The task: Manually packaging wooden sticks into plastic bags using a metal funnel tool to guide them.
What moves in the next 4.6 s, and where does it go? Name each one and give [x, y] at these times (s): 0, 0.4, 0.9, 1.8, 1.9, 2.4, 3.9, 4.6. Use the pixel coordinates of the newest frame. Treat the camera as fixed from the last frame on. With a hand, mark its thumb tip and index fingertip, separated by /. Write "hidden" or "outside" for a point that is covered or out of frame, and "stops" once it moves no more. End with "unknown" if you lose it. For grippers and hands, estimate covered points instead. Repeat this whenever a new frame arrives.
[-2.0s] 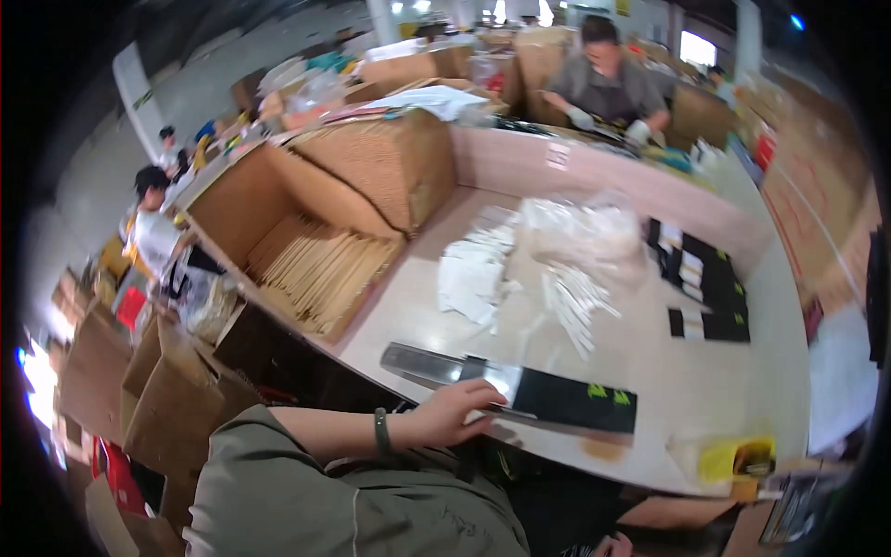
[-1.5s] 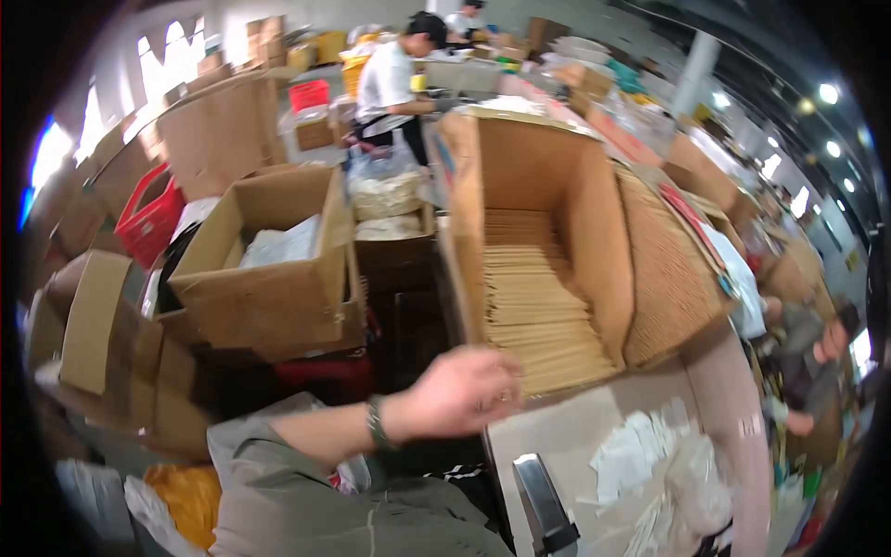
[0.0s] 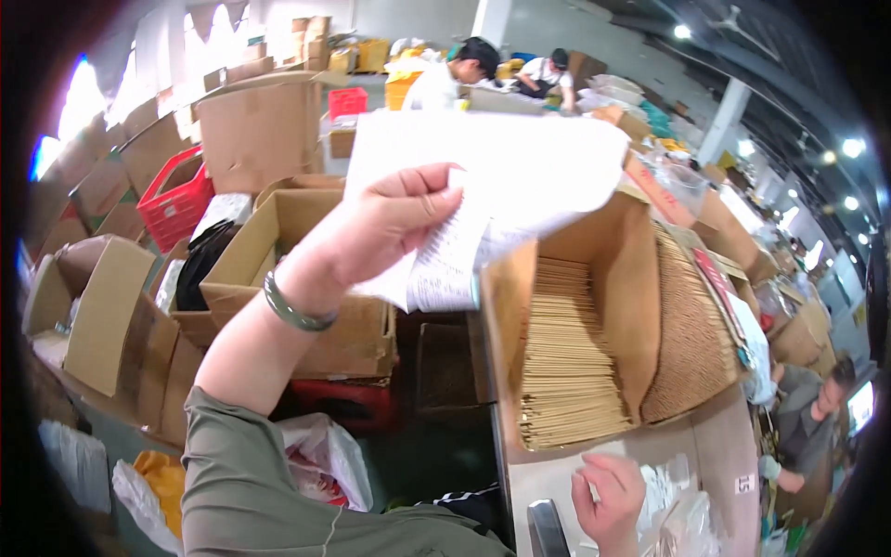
printed paper sheets: [480, 195] [617, 395] [662, 455] [663, 501] [665, 502] [664, 504] outside [671, 541]
left hand: [449, 189]/[476, 189] [647, 358]/[666, 355] [685, 429]/[707, 435] [687, 441]/[707, 449] [687, 440]/[707, 448] [690, 446]/[708, 453] [717, 524]/[725, 529] [709, 487]/[720, 496]
right hand: [577, 480]/[584, 478] [571, 503]/[593, 486] [591, 551]/[606, 548] [583, 556]/[595, 556] outside outside outside outside

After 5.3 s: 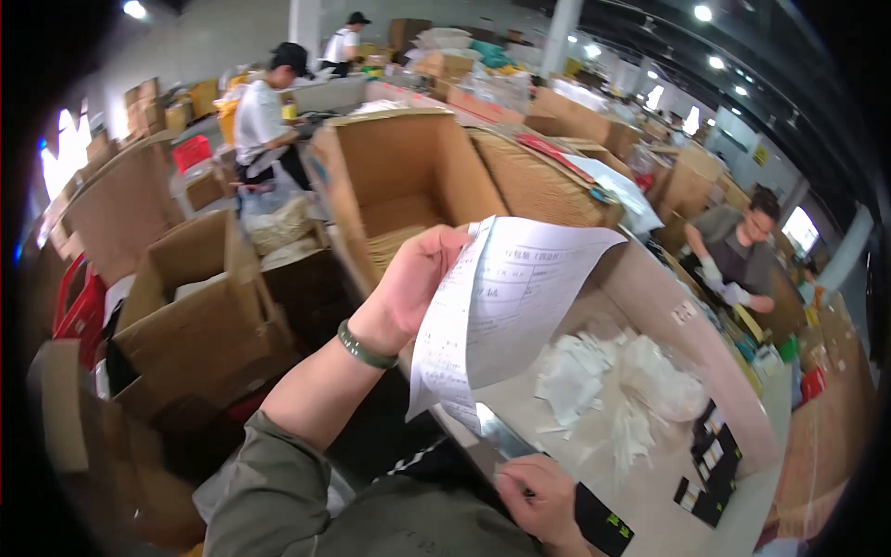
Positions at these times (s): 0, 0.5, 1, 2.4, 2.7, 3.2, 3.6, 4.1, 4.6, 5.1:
printed paper sheets: [498, 304] [186, 255] hidden hidden hidden hidden hidden hidden hidden hidden
metal funnel tool: [501, 434] [501, 434] [501, 434] [501, 434] [501, 434] [501, 434] [496, 461] [543, 475] [491, 466] [493, 457]
black packaging sleeve: [592, 515] [570, 501] [571, 515] [571, 515] [571, 515] [572, 516] [587, 521] [691, 514] stops
black packaging sleeve: hidden hidden hidden hidden hidden hidden hidden [594, 528] [578, 518] [565, 515]
pair of wooden chopsticks: hidden hidden hidden [507, 375] [500, 424] [515, 449] hidden hidden hidden hidden
white napkin with wrapped toothpick: hidden hidden hidden [496, 452] [502, 436] [516, 452] hidden hidden hidden hidden
left hand: [469, 237]/[502, 229] [125, 264]/[123, 267] [359, 302]/[367, 278] [467, 388]/[466, 394] [457, 400]/[452, 402] [506, 443]/[510, 433] [482, 461]/[505, 440] [508, 496]/[512, 479] [472, 476]/[506, 447] [435, 322]/[434, 313]
right hand: [501, 478]/[507, 475] [578, 501]/[579, 503] [585, 479]/[588, 486] [510, 461]/[514, 461] [503, 457]/[514, 452] [518, 489]/[537, 477] [531, 494]/[539, 482] [537, 505]/[556, 497] [525, 478]/[528, 483] [562, 429]/[567, 430]

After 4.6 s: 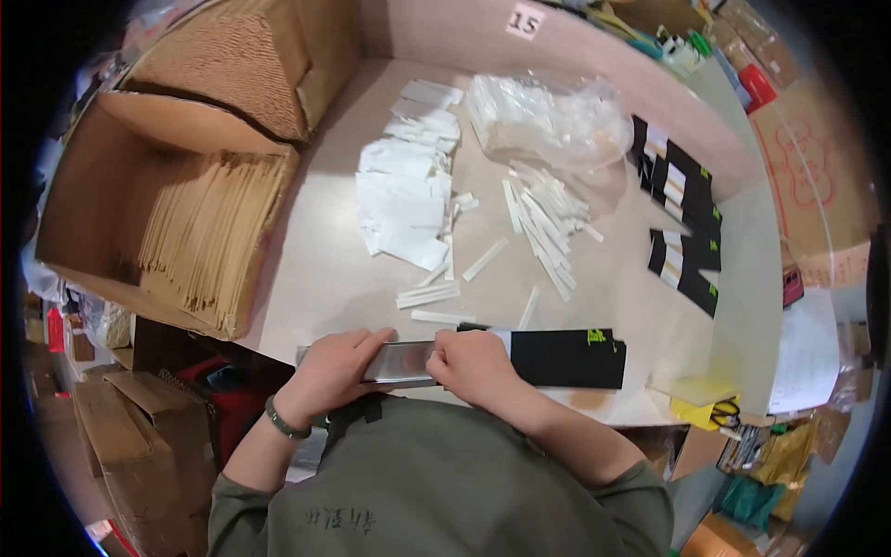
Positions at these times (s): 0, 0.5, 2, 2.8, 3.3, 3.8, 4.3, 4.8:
metal funnel tool: [394, 362] [388, 350] [388, 350] [400, 298] [418, 311] [418, 329] [407, 347] [360, 338]
black packaging sleeve: [536, 355] [519, 358] [529, 358] [624, 310] [679, 294] stops
black packaging sleeve: hidden hidden hidden [525, 355] [555, 357] [545, 355] [541, 346] [509, 354]
white napkin with wrapped toothpick: hidden [421, 246] [421, 353] hidden hidden hidden hidden hidden
left hand: [382, 392]/[388, 335] [227, 271]/[222, 262] [370, 349]/[364, 341] [375, 346]/[366, 323] [409, 362]/[396, 332] [400, 363]/[387, 324] [402, 374]/[413, 313] [233, 279]/[227, 267]
right hand: [439, 349]/[449, 348] [440, 258]/[448, 254] [453, 382]/[466, 368] [553, 311]/[564, 307] [471, 354]/[499, 353] [455, 353]/[475, 353] [471, 333]/[468, 327] [448, 235]/[448, 232]

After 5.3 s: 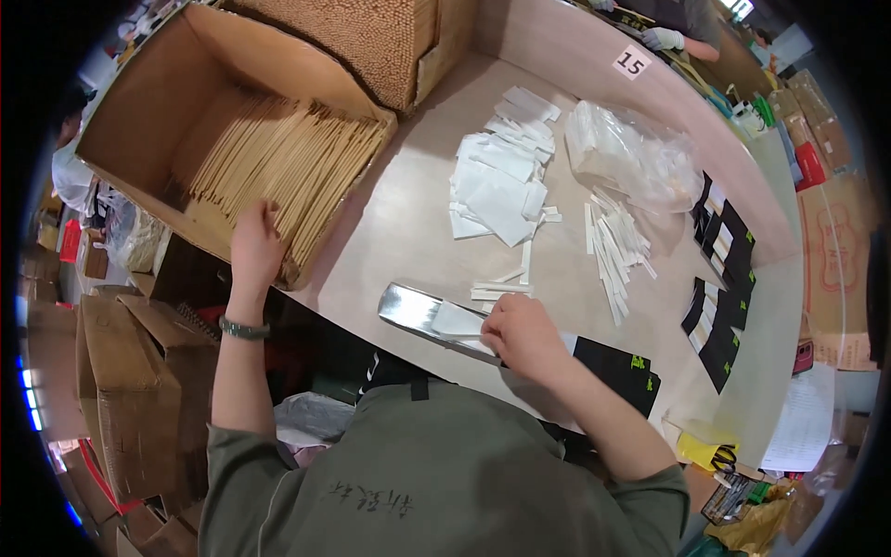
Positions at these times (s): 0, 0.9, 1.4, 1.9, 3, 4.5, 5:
metal funnel tool: [432, 317] [432, 317] [432, 317] [477, 341] [488, 341] [495, 318] [495, 318]
black packaging sleeve: [578, 359] [586, 369] [585, 372] [599, 375] [714, 335] stops
pair of wooden chopsticks: hidden [365, 279] [480, 339] hidden hidden hidden hidden
left hand: [270, 216]/[269, 206] [348, 267]/[354, 272] [465, 342]/[467, 330] [448, 355]/[456, 311] [457, 359]/[480, 310] [418, 321]/[418, 314] [488, 345]/[489, 296]
right hand: [488, 335]/[491, 332] [512, 370]/[525, 357] [496, 376]/[517, 362] [509, 375]/[508, 353] [502, 307]/[514, 316] [505, 371]/[524, 361] [517, 363]/[519, 331]

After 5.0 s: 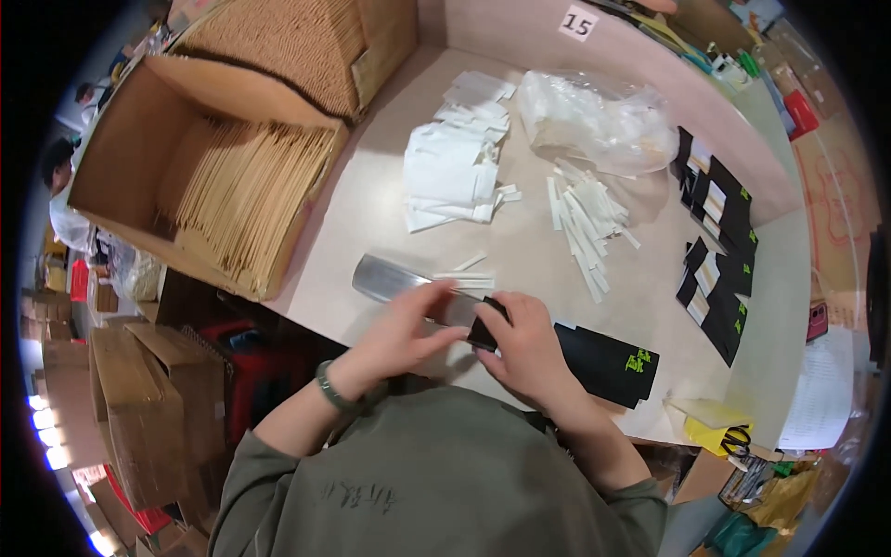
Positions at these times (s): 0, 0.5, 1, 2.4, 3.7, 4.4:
metal funnel tool: [404, 287] [504, 356] [446, 324] [399, 313] stops
black packaging sleeve: [568, 352] [705, 301] stops
black packaging sleeve: hidden [618, 361] [582, 353] [570, 353] [576, 356] [594, 356]
pair of wooden chopsticks: hidden hidden hidden [248, 168] [456, 314] hidden
white napkin with wrapped toothpick: hidden hidden hidden [441, 317] [464, 326] hidden
left hand: [452, 331]/[447, 281] [469, 395]/[468, 367] [419, 348]/[427, 303] [246, 242]/[247, 231] [424, 301]/[422, 292] [517, 324]/[528, 320]
right hand: [487, 349]/[482, 314] [536, 344]/[547, 320] [502, 331]/[517, 341] [467, 329]/[474, 329] [495, 365]/[512, 344] [521, 372]/[533, 349]

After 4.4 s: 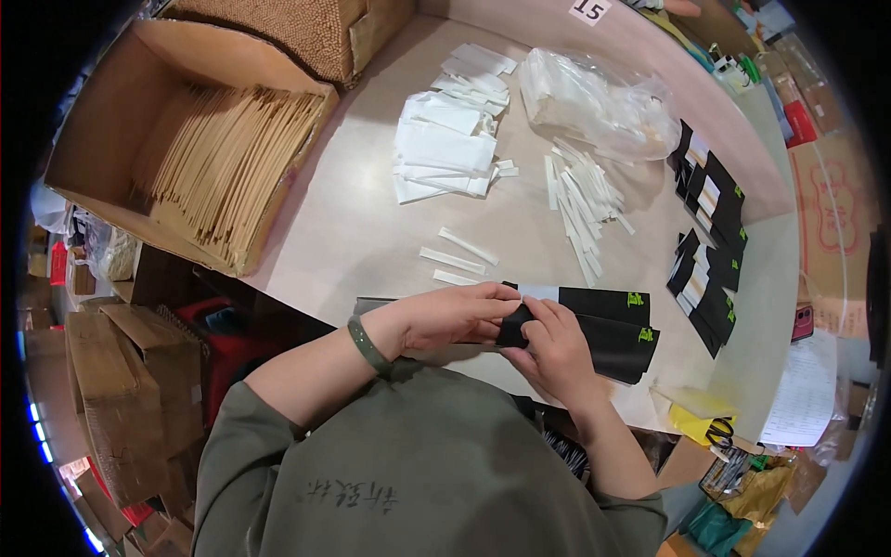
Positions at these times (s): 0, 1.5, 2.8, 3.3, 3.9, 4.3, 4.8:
metal funnel tool: [397, 312] [448, 271] [393, 289] stops
black packaging sleeve: [585, 341] [701, 287] stops
black packaging sleeve: [578, 302] [579, 337] [540, 329] [540, 329] [540, 329] [556, 335] [552, 333]
pair of wooden chopsticks: hidden hidden hidden hidden [297, 234] [403, 296] [436, 300]
white napkin with wrapped toothpick: hidden hidden hidden [446, 190] [408, 298] [421, 291] hidden
left hand: [511, 306]/[520, 303] [426, 310]/[416, 281] [357, 212]/[362, 178] [254, 208]/[255, 198] [314, 252]/[317, 246] [325, 286]/[335, 282] [420, 300]/[418, 290]
right hand: [511, 355]/[525, 332] [496, 325]/[520, 326] [566, 236]/[568, 235] [488, 203]/[482, 193] [432, 310]/[432, 305] [460, 331]/[473, 314] [460, 342]/[477, 322]

